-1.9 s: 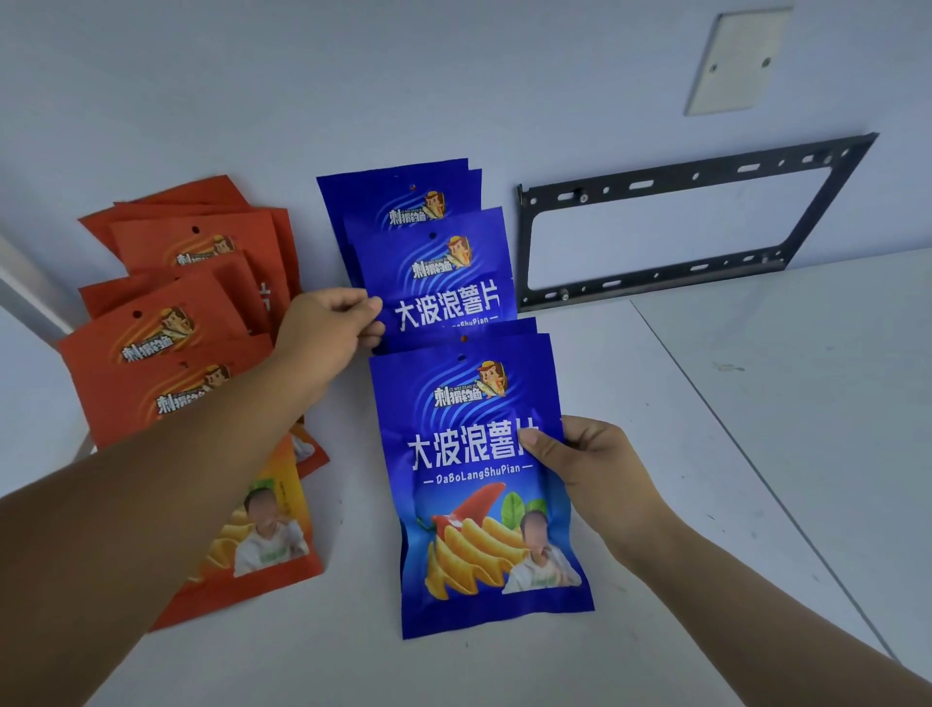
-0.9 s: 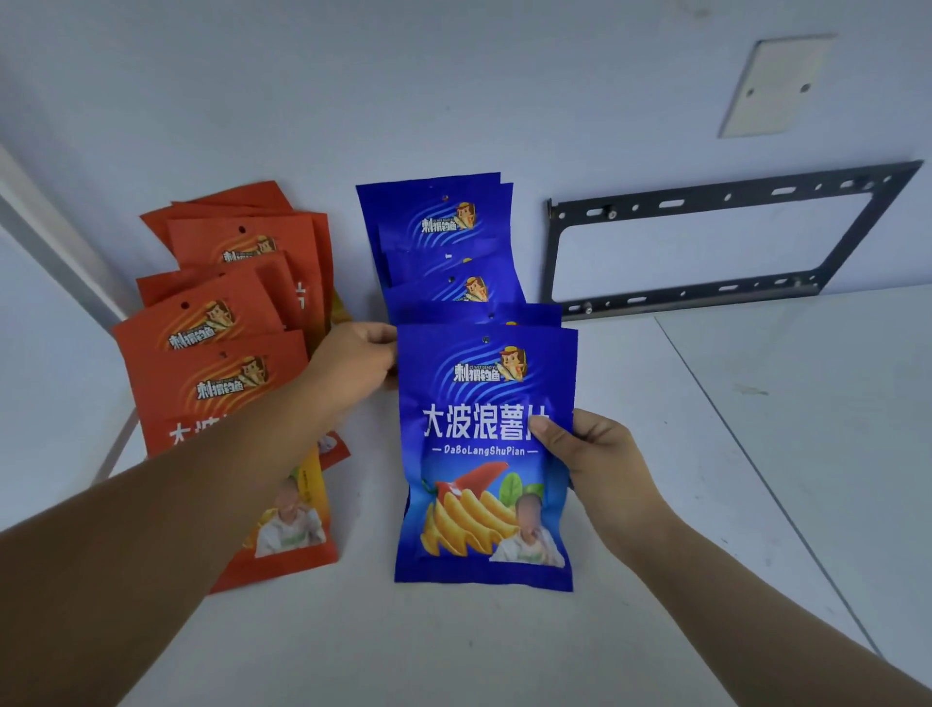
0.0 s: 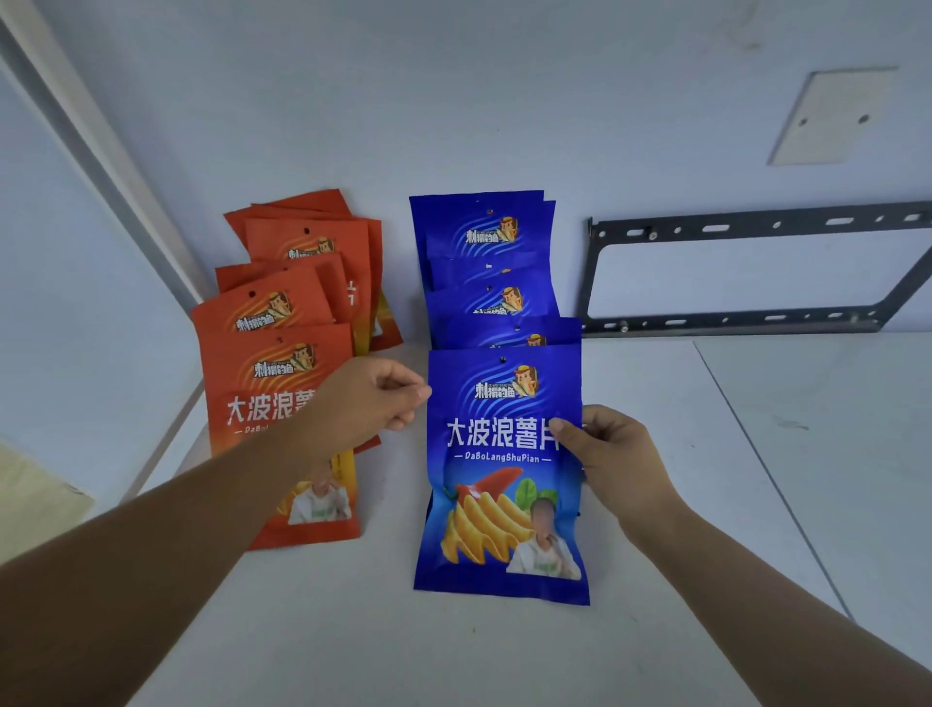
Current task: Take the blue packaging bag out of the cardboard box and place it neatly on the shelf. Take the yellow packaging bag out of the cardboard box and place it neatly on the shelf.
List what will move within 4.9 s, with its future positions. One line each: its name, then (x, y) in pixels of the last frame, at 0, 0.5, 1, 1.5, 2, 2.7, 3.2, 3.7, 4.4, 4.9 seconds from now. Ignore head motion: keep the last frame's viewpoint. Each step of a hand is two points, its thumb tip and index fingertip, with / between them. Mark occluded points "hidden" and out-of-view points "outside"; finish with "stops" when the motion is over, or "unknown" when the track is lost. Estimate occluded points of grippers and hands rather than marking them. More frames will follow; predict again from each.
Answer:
left hand: (426, 389)/(425, 390) (430, 413)/(430, 413) (525, 494)/(526, 495) outside outside unknown
right hand: (554, 418)/(557, 423) (593, 403)/(598, 407) (657, 509)/(660, 514) outside unknown

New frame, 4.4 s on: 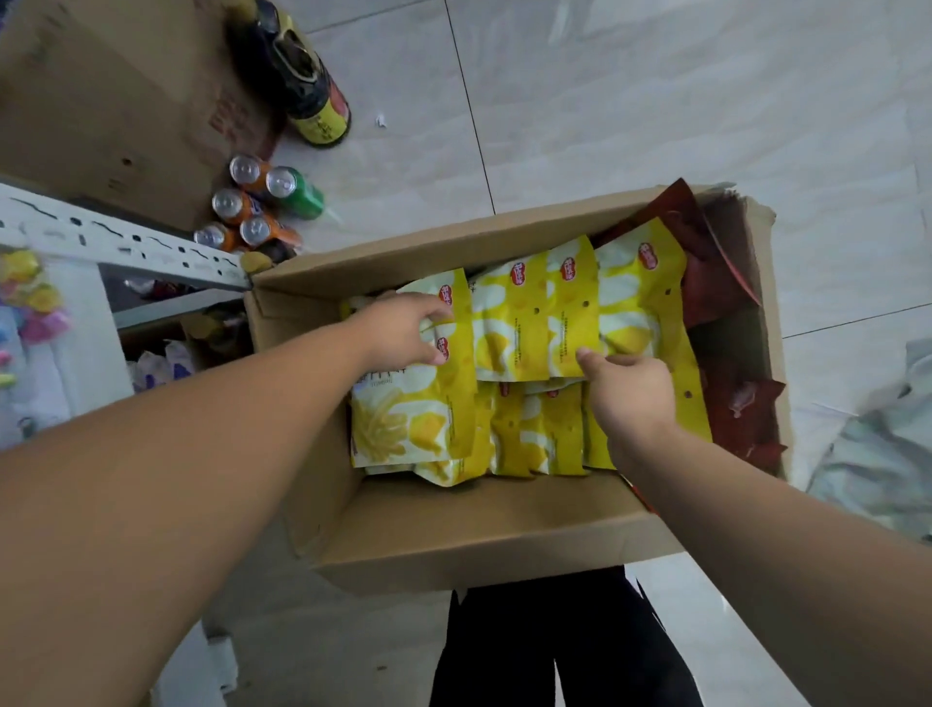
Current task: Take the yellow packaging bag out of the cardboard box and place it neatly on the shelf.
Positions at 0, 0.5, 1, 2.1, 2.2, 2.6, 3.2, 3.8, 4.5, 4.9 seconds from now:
yellow cheese snack bag: (408, 408) (416, 411) (413, 370) hidden hidden hidden hidden hidden hidden hidden
yellow cheese snack bag: (572, 309) (567, 305) (644, 279) hidden hidden hidden hidden hidden hidden hidden
left hand: (443, 362)/(445, 314) (432, 372)/(414, 371) (385, 338)/(350, 352) unknown
right hand: (586, 344)/(596, 364) (566, 341)/(570, 356) (678, 318)/(715, 363) unknown

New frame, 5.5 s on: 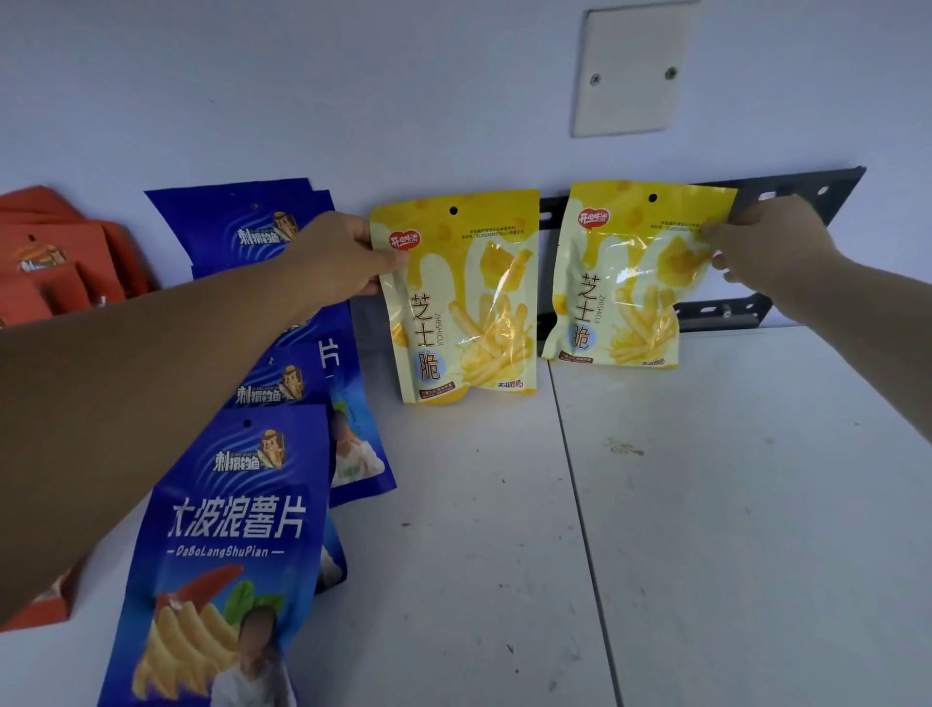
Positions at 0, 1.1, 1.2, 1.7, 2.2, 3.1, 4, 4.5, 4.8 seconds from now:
left hand: (410, 257)/(409, 250) (385, 272)/(368, 253) (394, 287)/(390, 267) (593, 619)/(598, 569) outside outside outside outside outside
right hand: (704, 229)/(725, 246) (738, 262)/(811, 292) (752, 274)/(825, 318) outside unknown

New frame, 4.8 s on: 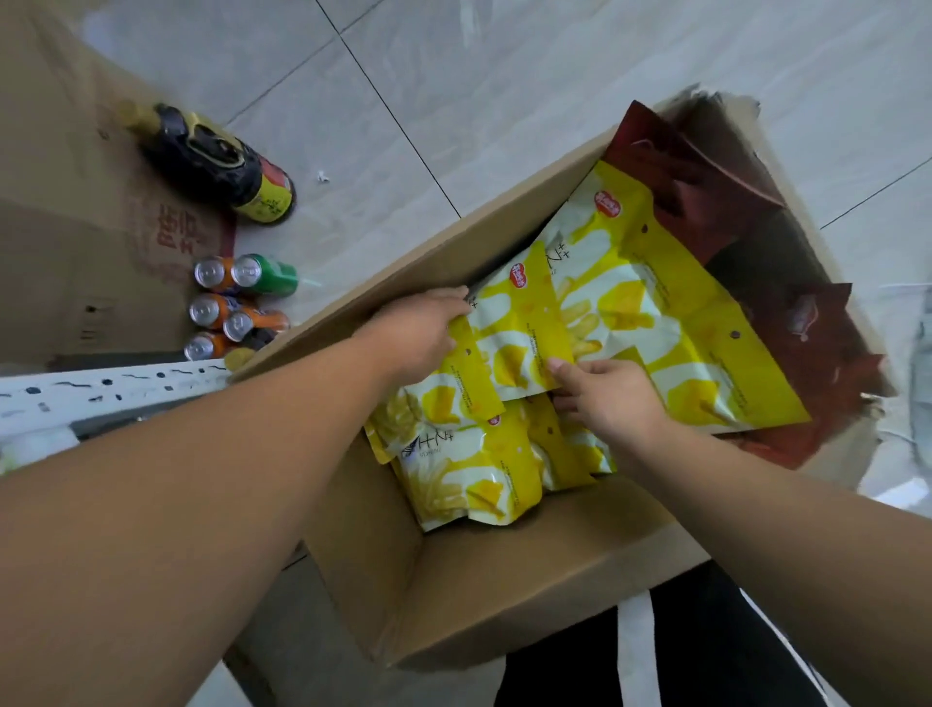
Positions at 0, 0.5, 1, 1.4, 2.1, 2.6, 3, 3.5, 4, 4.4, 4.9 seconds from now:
yellow cheese snack bag: (437, 386) (445, 394) (455, 418) (343, 455) hidden hidden hidden hidden hidden hidden hidden
yellow cheese snack bag: (517, 328) (525, 327) (616, 295) outside hidden hidden hidden hidden hidden hidden hidden
left hand: (451, 334)/(470, 297) (457, 330)/(454, 335) (383, 342)/(395, 337) unknown
right hand: (545, 356)/(555, 390) (570, 361)/(574, 395) (741, 321)/(737, 353) unknown

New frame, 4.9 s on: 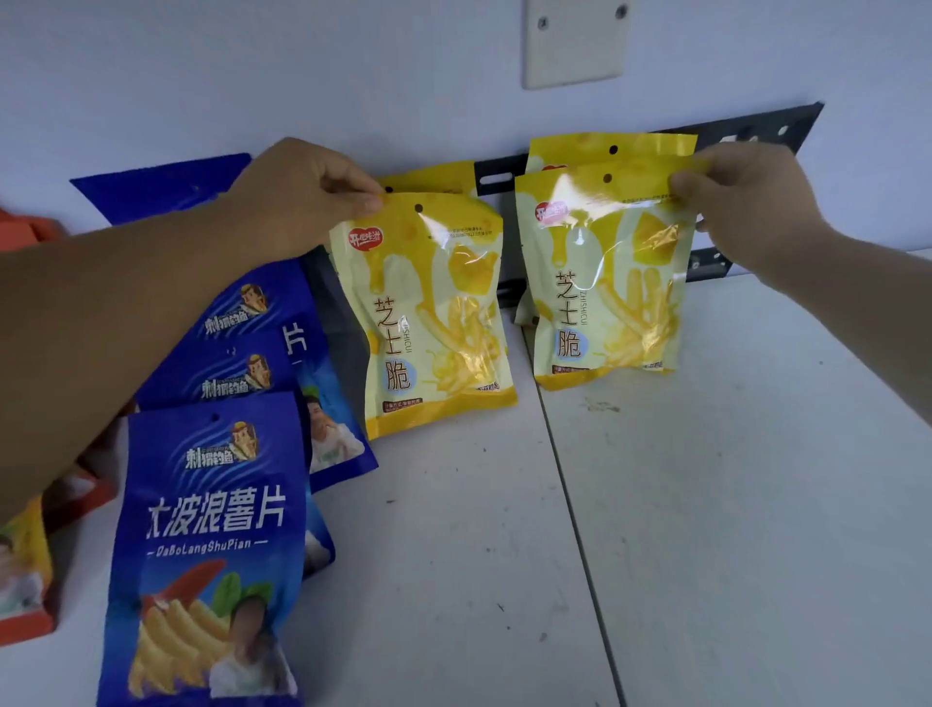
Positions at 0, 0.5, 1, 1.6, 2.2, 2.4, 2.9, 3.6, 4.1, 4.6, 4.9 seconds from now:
yellow cheese snack bag: (428, 311) (432, 335) (440, 340) (487, 438) stops
yellow cheese snack bag: (606, 271) (600, 270) (594, 274) (582, 275) stops
left hand: (380, 200)/(385, 191) (380, 202)/(383, 193) (407, 231)/(413, 227) (637, 373)/(639, 363) outside outside outside outside outside outside outside
right hand: (676, 179)/(666, 189) (666, 183)/(665, 200) (675, 185)/(675, 196) (917, 437)/(912, 444) outside unknown

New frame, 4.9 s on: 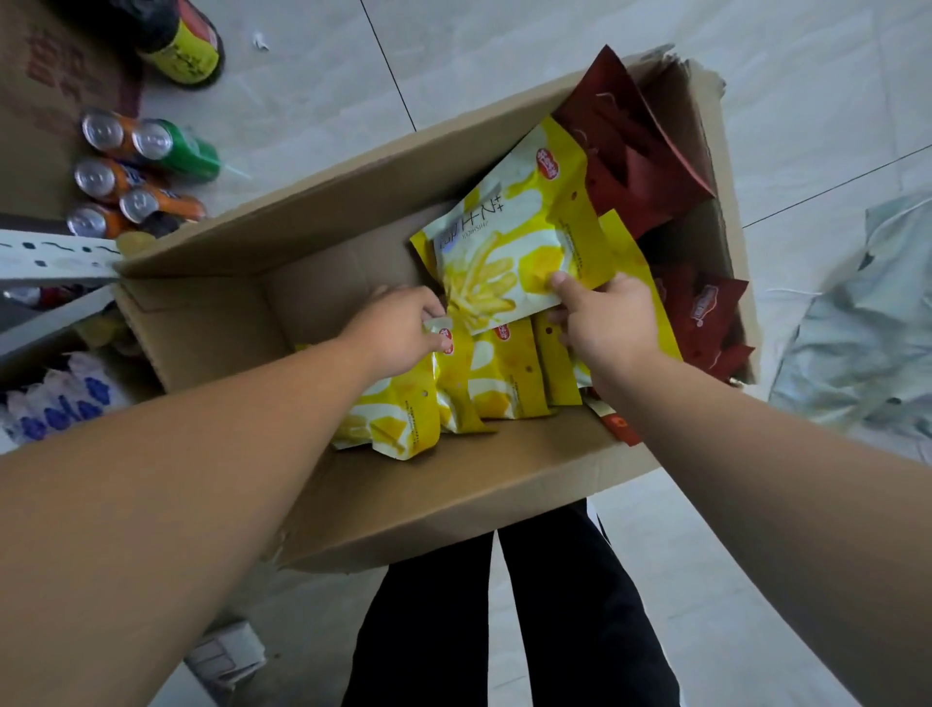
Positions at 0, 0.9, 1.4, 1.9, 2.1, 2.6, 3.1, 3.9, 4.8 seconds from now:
yellow cheese snack bag: (454, 379) (410, 329) hidden hidden hidden hidden hidden hidden hidden
yellow cheese snack bag: (513, 233) (563, 196) hidden hidden hidden hidden hidden hidden hidden
left hand: (454, 344)/(442, 320) (390, 297)/(370, 297) unknown
right hand: (558, 266)/(572, 296) (595, 226)/(590, 266) unknown

